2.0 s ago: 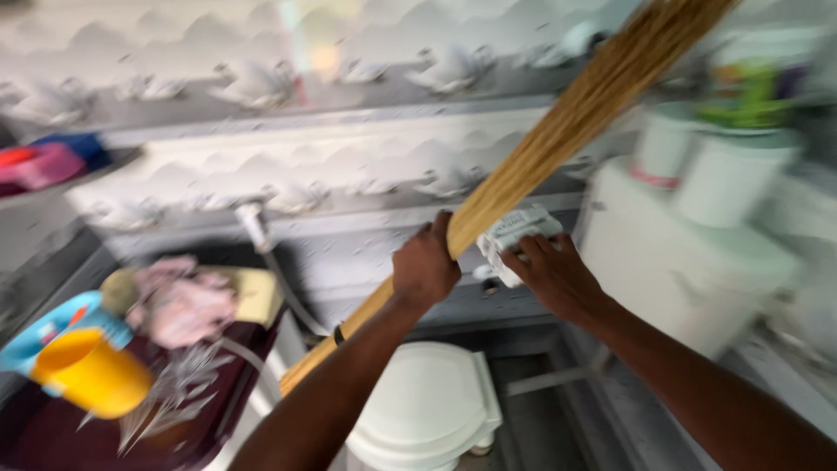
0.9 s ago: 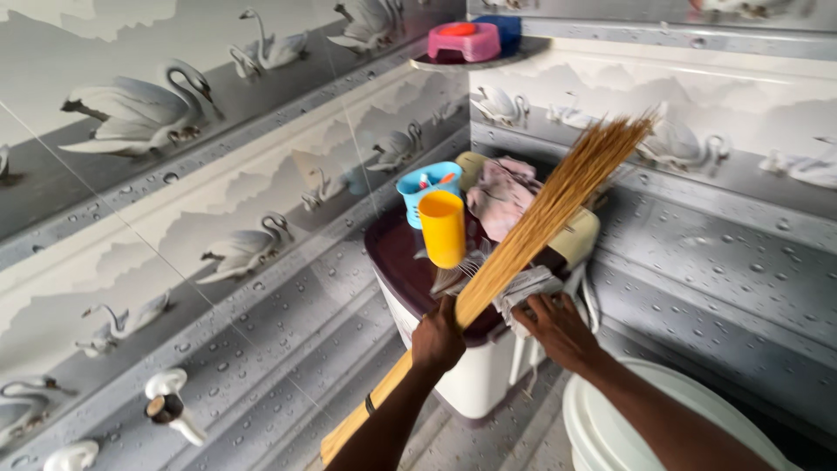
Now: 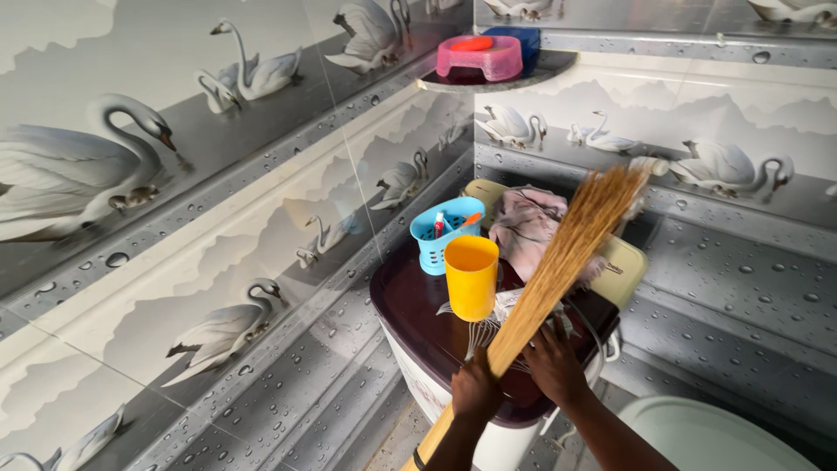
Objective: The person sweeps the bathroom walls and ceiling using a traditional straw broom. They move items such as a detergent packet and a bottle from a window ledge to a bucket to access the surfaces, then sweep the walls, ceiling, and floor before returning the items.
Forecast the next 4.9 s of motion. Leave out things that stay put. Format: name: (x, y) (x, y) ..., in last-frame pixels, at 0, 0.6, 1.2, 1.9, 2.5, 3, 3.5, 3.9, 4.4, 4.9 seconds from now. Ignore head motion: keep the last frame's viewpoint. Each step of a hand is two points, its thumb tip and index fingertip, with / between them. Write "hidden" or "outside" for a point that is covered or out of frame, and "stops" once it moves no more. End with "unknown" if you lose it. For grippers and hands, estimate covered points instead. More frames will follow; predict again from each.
straw broom: (530, 314) (531, 315) (556, 352) outside hidden hidden hidden hidden hidden hidden
small white packet: (518, 310) (522, 308) (537, 322) (537, 322) hidden hidden hidden hidden hidden hidden
left hand: (488, 376)/(483, 359) (490, 376)/(482, 354) (520, 403)/(514, 385) outside unknown
right hand: (531, 350)/(522, 330) (535, 353)/(520, 329) (676, 411)/(648, 356) outside unknown

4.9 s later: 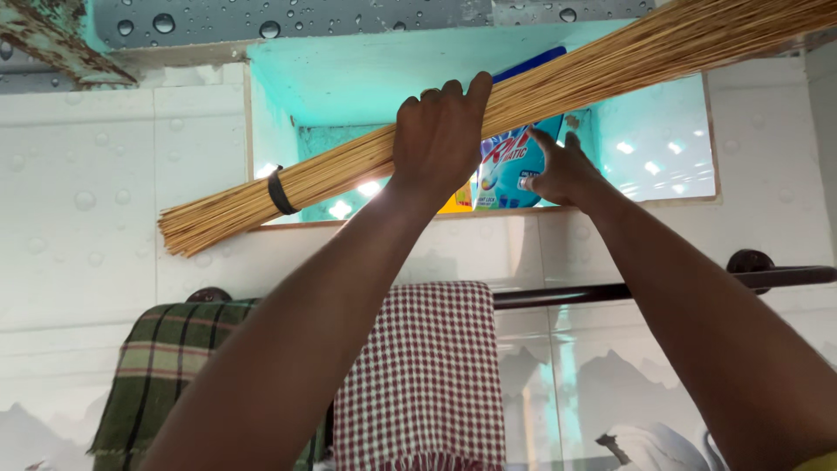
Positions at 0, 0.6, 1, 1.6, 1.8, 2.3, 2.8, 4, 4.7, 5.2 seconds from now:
straw broom: (504, 107) (490, 114) (490, 124) (481, 128) (484, 137) (498, 132) (554, 80) hidden hidden hidden
blue Rin detergent pouch: (517, 141) (523, 135) (520, 141) (524, 113) (516, 117) (536, 117) (559, 112) hidden hidden hidden
left hand: (457, 127)/(471, 96) (449, 132)/(460, 112) (460, 138)/(466, 118) (441, 141)/(450, 126) (444, 144)/(450, 134) (444, 146)/(458, 125) (472, 98)/(515, 42) unknown
right hand: (522, 186)/(538, 127) (546, 139)/(560, 130) (546, 141)/(559, 149) (513, 142)/(539, 127) (516, 146)/(532, 140) (537, 144)/(572, 118) (559, 145)/(596, 121) unknown

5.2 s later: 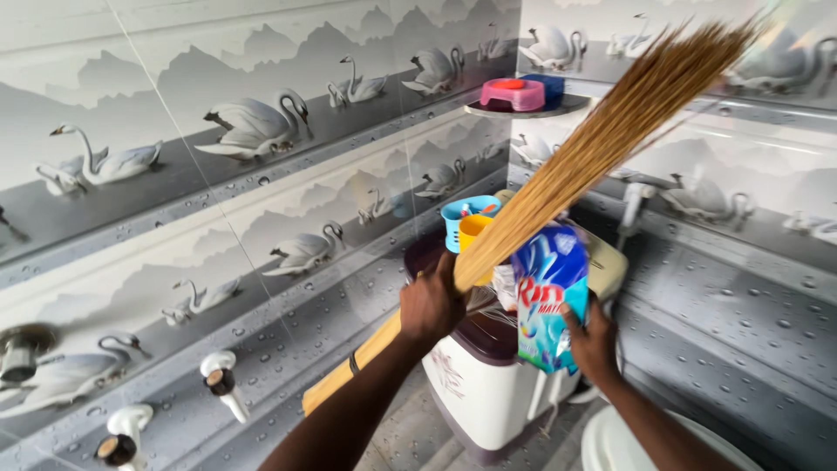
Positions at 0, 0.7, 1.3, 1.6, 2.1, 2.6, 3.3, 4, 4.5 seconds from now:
straw broom: (504, 235) (487, 257) (511, 279) (502, 278) (506, 284) (507, 295) (499, 302) (540, 299) (836, 380)
blue Rin detergent pouch: (551, 298) (483, 294) (508, 289) (502, 275) (507, 270) (506, 271) (504, 277) stops
left hand: (467, 290)/(453, 259) (450, 304)/(445, 283) (480, 315)/(474, 297) (476, 322)/(465, 300) (477, 329)/(464, 312) (476, 337)/(463, 315) (475, 340)/(466, 313) (505, 338)/(497, 324) (753, 419)/(730, 390)
right hand: (563, 310)/(570, 307) (493, 315)/(513, 293) (491, 325)/(510, 325) (486, 317)/(515, 306) (487, 321)/(507, 303) (486, 320)/(510, 304) (504, 352)/(511, 330) (595, 372)/(604, 326) outside

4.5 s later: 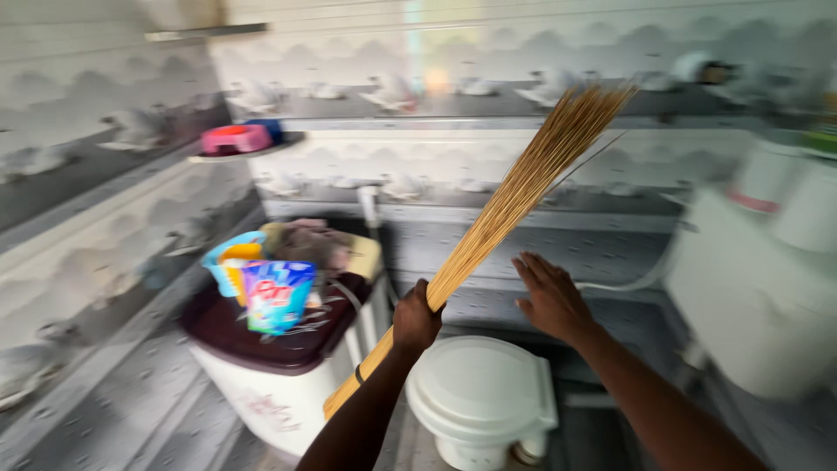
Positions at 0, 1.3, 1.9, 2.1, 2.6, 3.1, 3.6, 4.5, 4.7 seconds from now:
straw broom: (464, 259) outside hidden hidden hidden hidden hidden hidden hidden
left hand: (444, 302)/(428, 292) outside unknown

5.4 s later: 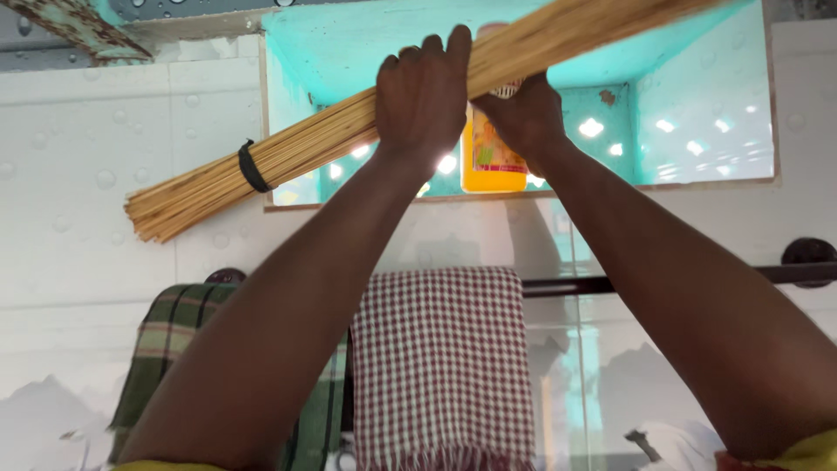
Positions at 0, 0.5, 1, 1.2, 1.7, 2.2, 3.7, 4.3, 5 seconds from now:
straw broom: (464, 72) (408, 76) outside outside hidden hidden hidden hidden hidden
bottle of yellow liquid with red cap: (494, 124) (547, 215) hidden hidden hidden hidden hidden hidden hidden
left hand: (446, 77)/(450, 54) (371, 113)/(378, 51) outside unknown
right hand: (468, 98)/(513, 56) (450, 131)/(546, 55) (66, 447)/(313, 202) outside/(55, 311) unknown

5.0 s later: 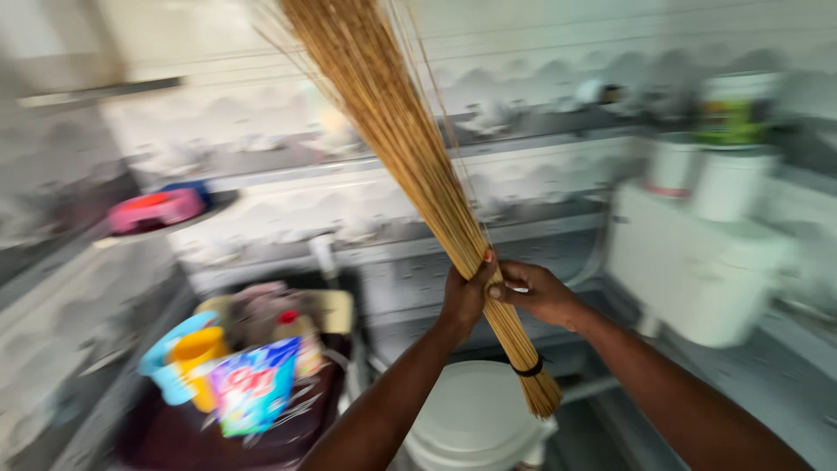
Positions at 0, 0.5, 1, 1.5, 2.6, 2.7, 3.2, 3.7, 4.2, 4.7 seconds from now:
straw broom: (438, 203) (671, 200) outside hidden hidden hidden hidden hidden hidden hidden
left hand: (490, 257)/(495, 259) (772, 272)/(796, 240) outside unknown
right hand: (490, 292)/(485, 268) (783, 390)/(759, 345) unknown

